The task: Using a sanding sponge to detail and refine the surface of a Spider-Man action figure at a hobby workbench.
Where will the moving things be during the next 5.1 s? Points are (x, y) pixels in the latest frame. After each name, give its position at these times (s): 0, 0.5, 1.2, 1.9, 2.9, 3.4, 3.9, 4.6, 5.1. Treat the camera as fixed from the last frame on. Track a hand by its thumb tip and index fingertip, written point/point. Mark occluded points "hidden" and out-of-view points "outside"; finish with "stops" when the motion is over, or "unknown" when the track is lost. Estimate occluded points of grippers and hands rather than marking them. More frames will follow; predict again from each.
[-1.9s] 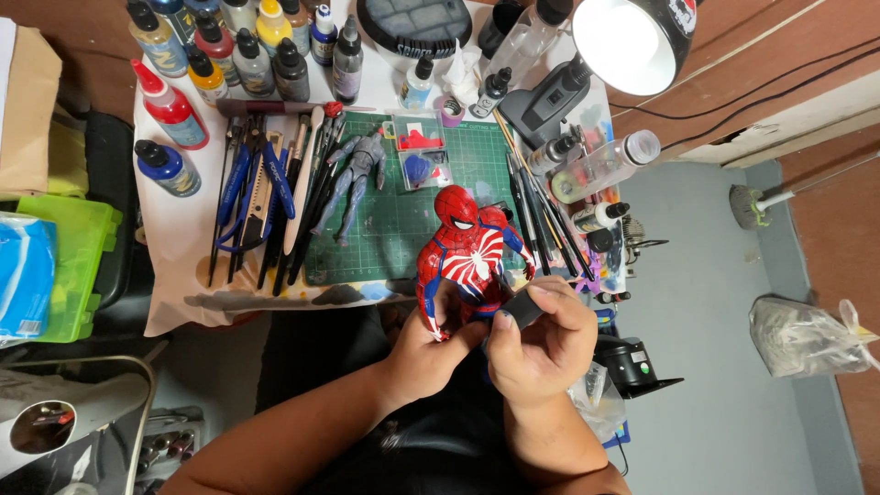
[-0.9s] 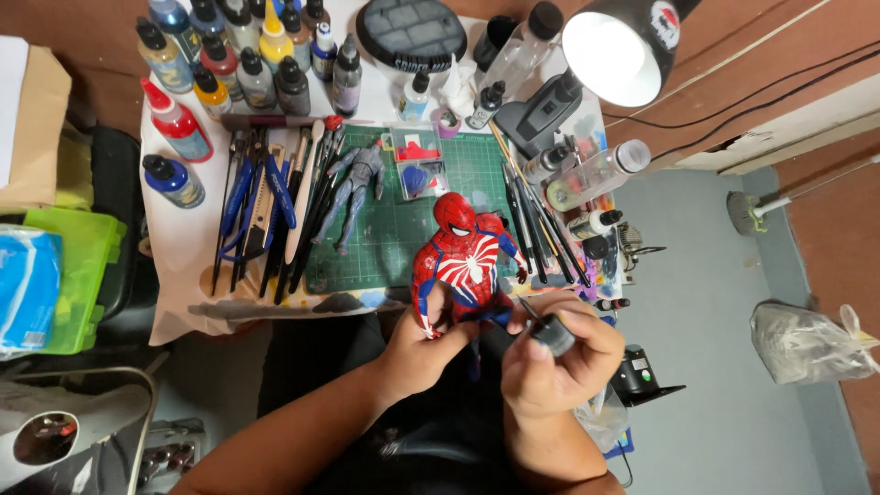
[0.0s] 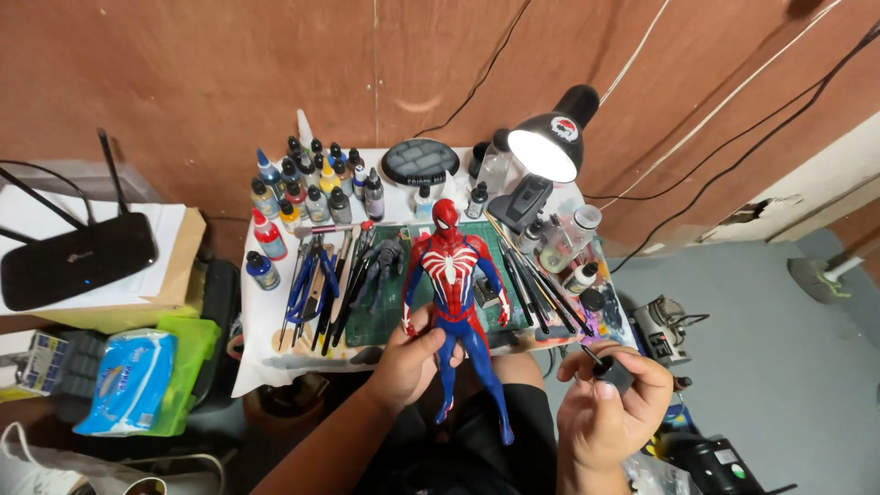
red and blue Spider-Man action figure: (455, 309) (438, 291) (434, 290) (430, 294) (479, 355) (487, 371) (485, 376) (484, 378) (486, 365)
black bottle cap with thin applicator brush: (613, 374) (639, 401) (639, 395) (637, 398) (557, 433) (529, 439) (526, 436) (524, 437) (534, 439)
left hand: (446, 331)/(460, 317) (428, 315)/(444, 300) (422, 317)/(428, 267) (423, 320)/(438, 279) (478, 395)/(474, 343) (493, 408)/(490, 363) (492, 411)/(494, 367) (491, 413)/(494, 371) (484, 399)/(478, 351)
right hand: (604, 384)/(625, 362) (632, 412)/(649, 390) (628, 403)/(646, 385) (625, 405)/(642, 386) (539, 440)/(569, 417) (510, 439)/(546, 423) (505, 436)/(539, 419) (503, 437)/(538, 419) (514, 440)/(548, 421)

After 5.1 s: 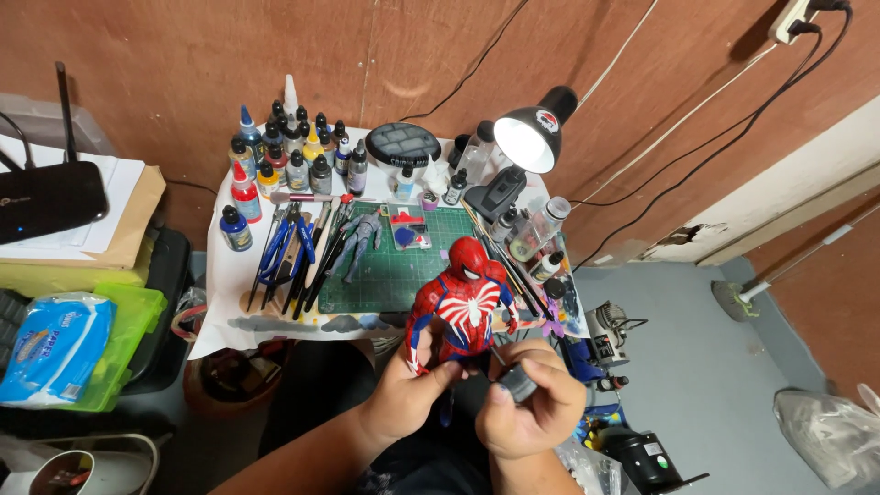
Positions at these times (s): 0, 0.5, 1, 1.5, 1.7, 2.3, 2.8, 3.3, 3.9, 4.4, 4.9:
red and blue Spider-Man action figure: (463, 330) (403, 301) (403, 300) (407, 303) (406, 303) (412, 313) (414, 319) (438, 338) (440, 343) (441, 346) (442, 350)
black bottle cap with thin applicator brush: (516, 384) (509, 262) (480, 259) (476, 258) (485, 249) (493, 249) (505, 247) (520, 306) (499, 318) (491, 324) (489, 324)
left hand: (460, 362)/(456, 318) (395, 319)/(406, 306) (392, 313)/(404, 314) (393, 315)/(408, 321) (395, 315)/(408, 321) (398, 327)/(412, 315) (398, 337)/(413, 322) (424, 356)/(433, 347) (426, 365)/(435, 350) stops
right hand: (497, 385)/(530, 367) (504, 267)/(507, 251) (474, 266)/(471, 252) (470, 265)/(466, 249) (480, 257)/(476, 243) (489, 256)/(487, 240) (501, 254)/(502, 237) (514, 312)/(520, 294) (488, 323)/(499, 304) (479, 329)/(494, 310) (477, 327)/(493, 311)

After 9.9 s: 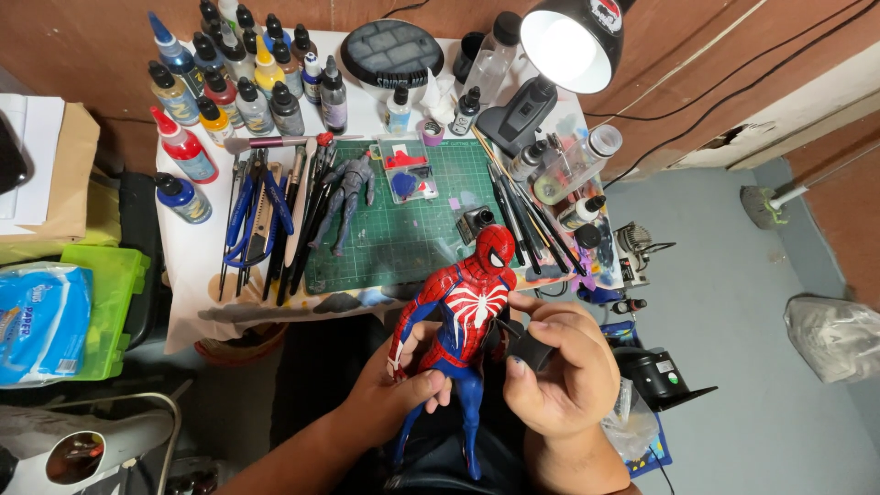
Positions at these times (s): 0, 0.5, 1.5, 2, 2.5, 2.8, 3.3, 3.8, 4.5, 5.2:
black bottle cap with thin applicator brush: (531, 351) (532, 374) (531, 378) (529, 377) (529, 377) (530, 379) (531, 379) (532, 380) (536, 384) (548, 376)
right hand: (514, 355)/(536, 329) (515, 380)/(540, 353) (512, 379)/(541, 355) (511, 380)/(541, 356) (511, 380)/(541, 356) (512, 380)/(541, 356) (511, 381)/(541, 357) (514, 382)/(543, 358) (517, 390)/(545, 362) (539, 380)/(556, 347)

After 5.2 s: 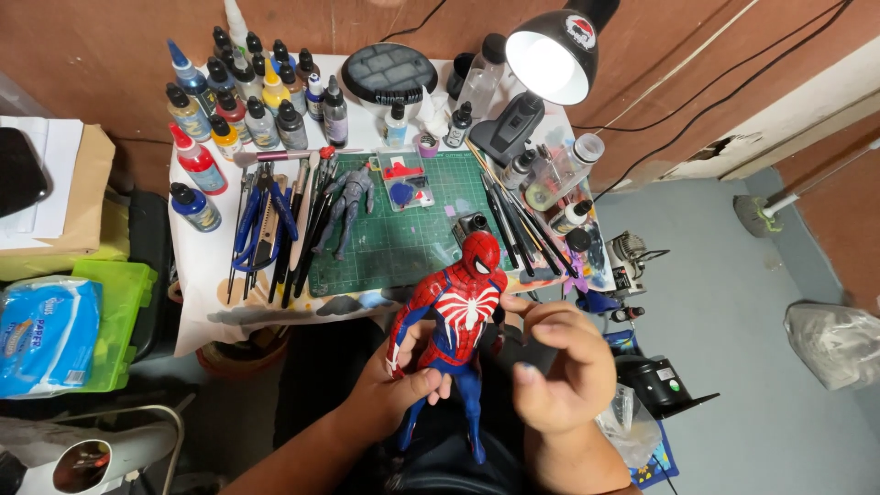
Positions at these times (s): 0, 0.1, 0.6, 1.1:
red and blue Spider-Man action figure: (457, 341) (436, 328) (411, 307) (415, 312)
black bottle cap with thin applicator brush: (536, 357) (569, 302) (483, 223) (494, 218)
left hand: (439, 373)/(445, 334) (424, 360)/(431, 323) (399, 330)/(414, 311) (399, 334)/(417, 320)
right hand: (528, 361)/(543, 330) (561, 308)/(574, 287) (476, 230)/(474, 211) (487, 227)/(486, 207)

